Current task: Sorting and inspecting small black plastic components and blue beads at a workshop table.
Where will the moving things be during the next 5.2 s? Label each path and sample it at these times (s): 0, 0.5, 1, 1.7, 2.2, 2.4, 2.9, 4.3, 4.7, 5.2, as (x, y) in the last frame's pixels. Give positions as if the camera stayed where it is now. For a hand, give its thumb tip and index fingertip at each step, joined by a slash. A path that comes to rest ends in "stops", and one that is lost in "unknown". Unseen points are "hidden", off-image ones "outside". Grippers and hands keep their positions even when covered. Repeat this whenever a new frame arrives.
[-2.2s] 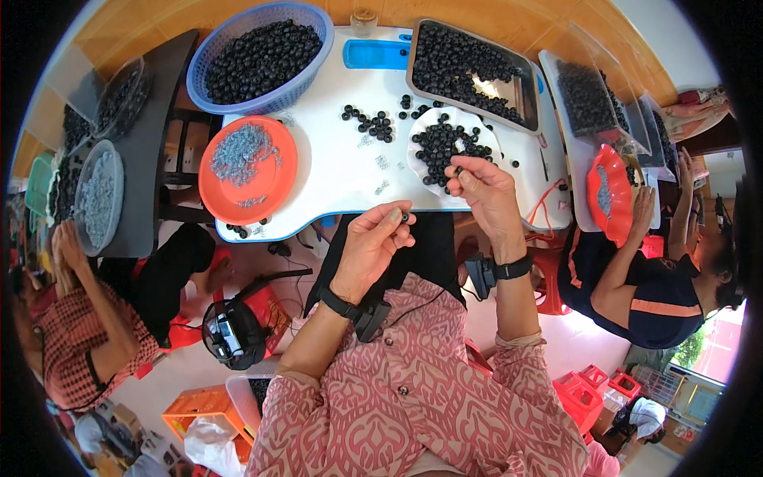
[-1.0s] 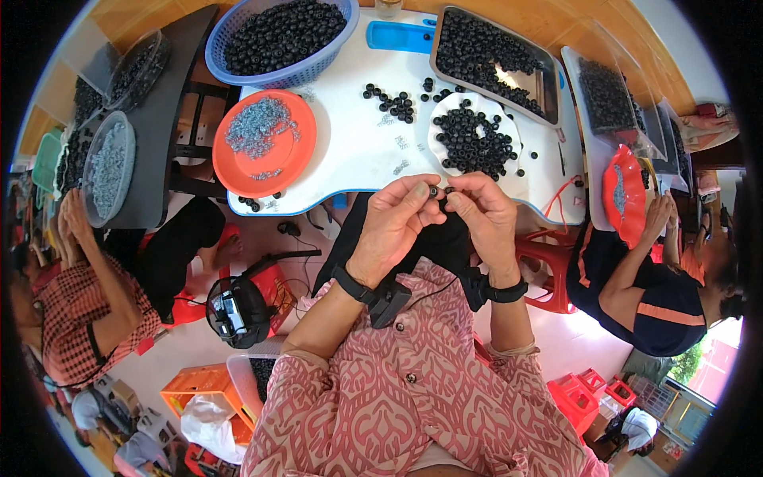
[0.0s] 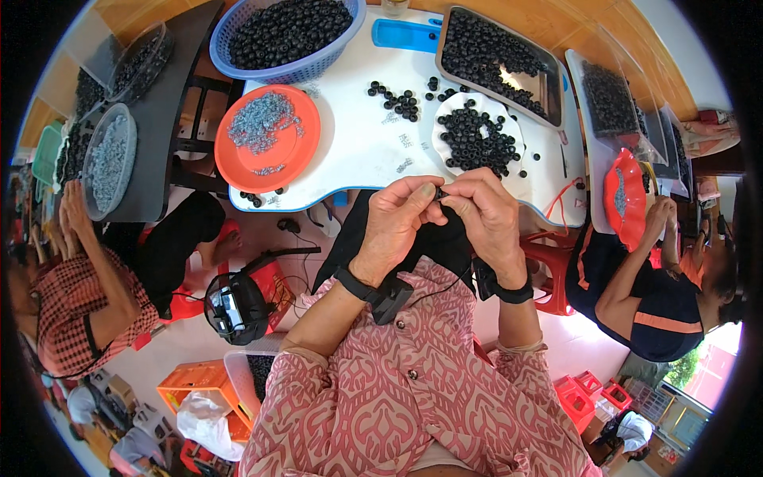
small round black plastic part: (438, 192) (441, 194) (439, 197) (441, 199) (439, 199) (436, 200) hidden (429, 207) (441, 211) (439, 223)
small round black plastic part: (444, 193) (446, 195) (442, 198) (446, 198) (444, 200) (440, 202) hidden (432, 208) (444, 211) (442, 223)
left hand: (425, 189)/(439, 180) (433, 195)/(441, 184) (428, 195)/(438, 184) (432, 199)/(440, 187) (429, 198)/(437, 188) (427, 197)/(436, 184) (434, 208)/(434, 192) (419, 205)/(425, 196) (443, 222)/(442, 200) (440, 231)/(441, 214)
right hand: (453, 196)/(455, 188) (452, 199)/(456, 190) (447, 204)/(449, 192) (450, 206)/(449, 194) (448, 204)/(451, 194) (444, 206)/(448, 197) (436, 217)/(440, 205) (442, 214)/(439, 201) (455, 216)/(453, 207) (450, 224)/(449, 222)

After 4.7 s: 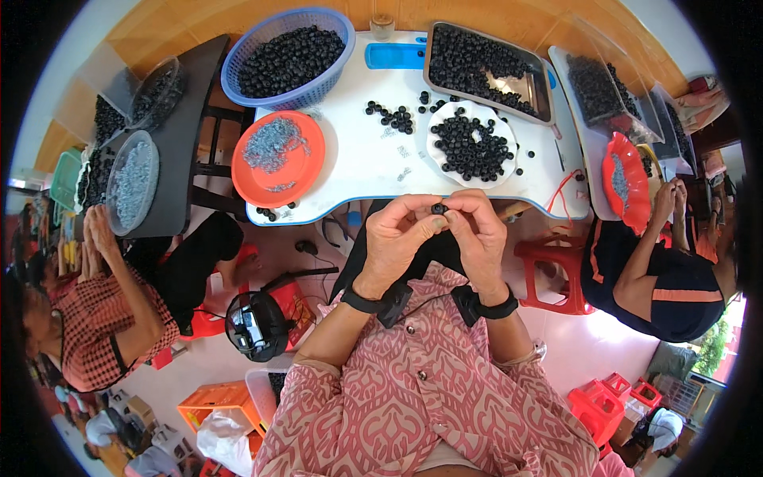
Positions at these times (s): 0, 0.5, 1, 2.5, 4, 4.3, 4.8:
white scalloped plate of black parts: (472, 144) (472, 144) (472, 144) (471, 141) (475, 157) stops
left hand: (440, 220)/(437, 199) (438, 229)/(438, 212) (358, 134)/(359, 128) (435, 150)/(432, 142) (442, 173)/(445, 176) (447, 180)/(451, 185) (459, 189)/(464, 197)
right hand: (451, 212)/(447, 203) (448, 221)/(446, 219) (446, 201)/(443, 198) (476, 184)/(474, 182) (515, 179)/(519, 163) (508, 199)/(519, 186) (513, 187)/(520, 176)

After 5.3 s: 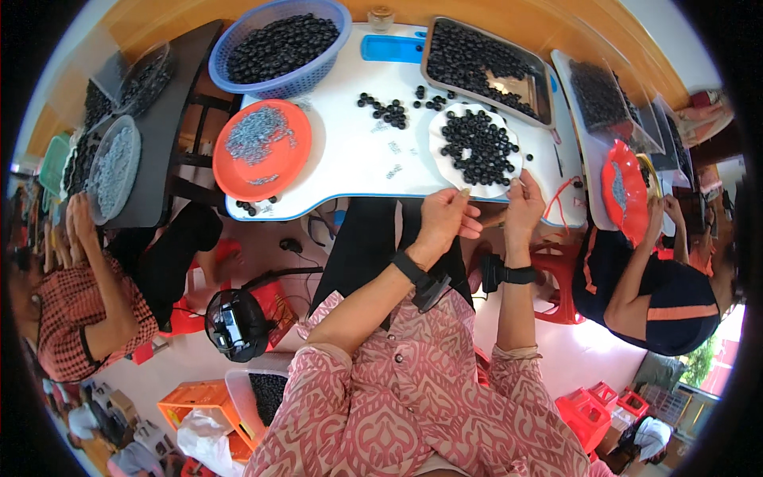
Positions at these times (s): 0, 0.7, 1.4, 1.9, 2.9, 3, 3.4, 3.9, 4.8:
small round black plastic part: hidden hidden hidden hidden (461, 159) (461, 159) (415, 202) (393, 200) (396, 202)
left hand: (466, 188)/(470, 201) (427, 202)/(428, 201) (387, 183)/(377, 174) (385, 186)/(376, 176) (390, 201)/(387, 194) (394, 202)/(391, 196) (405, 206)/(417, 196) (382, 198)/(397, 192) (387, 206)/(396, 188)
right hand: (514, 181)/(520, 170) (517, 183)/(525, 173) (471, 174)/(467, 162) (476, 174)/(465, 166) (464, 161)/(469, 155) (464, 161)/(469, 155) (422, 204)/(425, 191) (427, 172)/(421, 160) (431, 185)/(433, 177)

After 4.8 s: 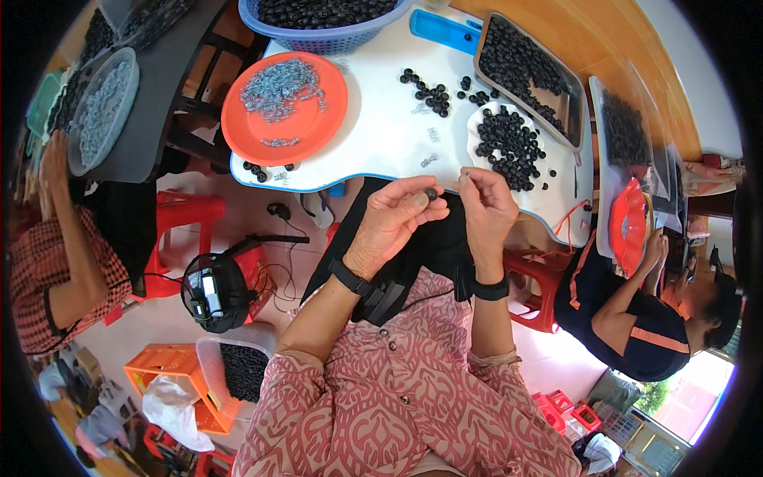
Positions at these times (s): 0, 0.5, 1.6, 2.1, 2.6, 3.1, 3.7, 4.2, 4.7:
small round black plastic part: (430, 193) (441, 200) (446, 206) stops
tiny metal spring: (461, 178) (458, 200) (456, 210) (452, 211) (454, 211) hidden hidden hidden hidden
left hand: (421, 196)/(432, 178) (433, 204)/(445, 188) (433, 205)/(445, 193) (435, 208)/(445, 196) (439, 211)/(449, 199) (438, 213)/(448, 200) (440, 215)/(449, 203) (437, 208)/(447, 197) (435, 208)/(445, 197)
right hand: (465, 182)/(469, 174) (466, 206)/(470, 193) (457, 217)/(462, 208) (452, 219)/(457, 208) (454, 218)/(461, 210) (452, 223)/(459, 215) (457, 219)/(459, 219) (498, 164)/(497, 157) (491, 164)/(490, 157)

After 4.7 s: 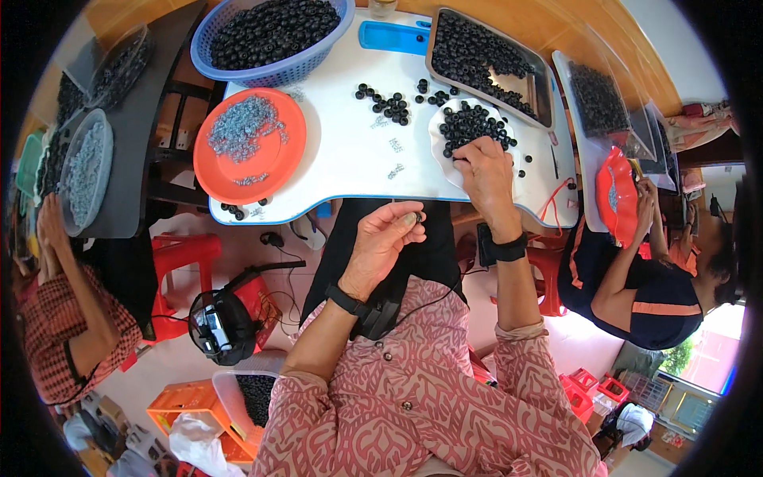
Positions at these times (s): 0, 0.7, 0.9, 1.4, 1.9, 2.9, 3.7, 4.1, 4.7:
small round black plastic part: (420, 216) (421, 217) (426, 219) (425, 219) (426, 221) (426, 219) (429, 221) stops
small round black plastic part: hidden (456, 170) (450, 194) (429, 216) (432, 214) (436, 217) (438, 220) (437, 221) (436, 228)
left hand: (409, 218)/(418, 205) (410, 218)/(419, 205) (413, 219)/(423, 207) (415, 221)/(424, 209) (417, 221)/(426, 209) (417, 224)/(427, 206) (417, 225)/(426, 208) (420, 227)/(428, 211) (424, 228)/(429, 213)
right hand: (462, 163)/(459, 156) (462, 171)/(458, 168) (456, 195)/(447, 191) (435, 221)/(434, 211) (435, 219)/(434, 209) (440, 221)/(437, 211) (441, 224)/(439, 213) (440, 225)/(437, 216) (441, 229)/(440, 221)

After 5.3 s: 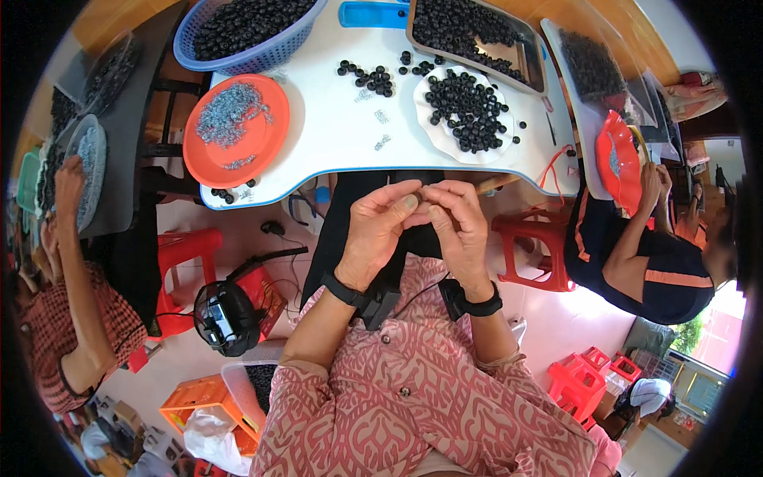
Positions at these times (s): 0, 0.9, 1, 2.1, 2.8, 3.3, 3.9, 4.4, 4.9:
small round black plastic part: hidden hidden hidden (451, 230) (457, 232) hidden hidden hidden (453, 189)
small round black plastic part: hidden hidden hidden (454, 231) (461, 232) hidden hidden hidden (455, 190)
left hand: (410, 199)/(416, 182) (409, 203)/(420, 192) (411, 204)/(421, 193) (439, 233)/(453, 217) (445, 229)/(453, 220) (441, 218)/(446, 206) (446, 205)/(447, 188) (462, 205)/(462, 206) (450, 184)/(461, 191)
right hand: (433, 206)/(428, 194) (442, 214)/(438, 206) (443, 215)/(439, 205) (459, 235)/(461, 227) (463, 240)/(464, 230) (452, 226)/(450, 219) (452, 210)/(457, 194) (467, 211)/(471, 196) (468, 204)/(466, 195)

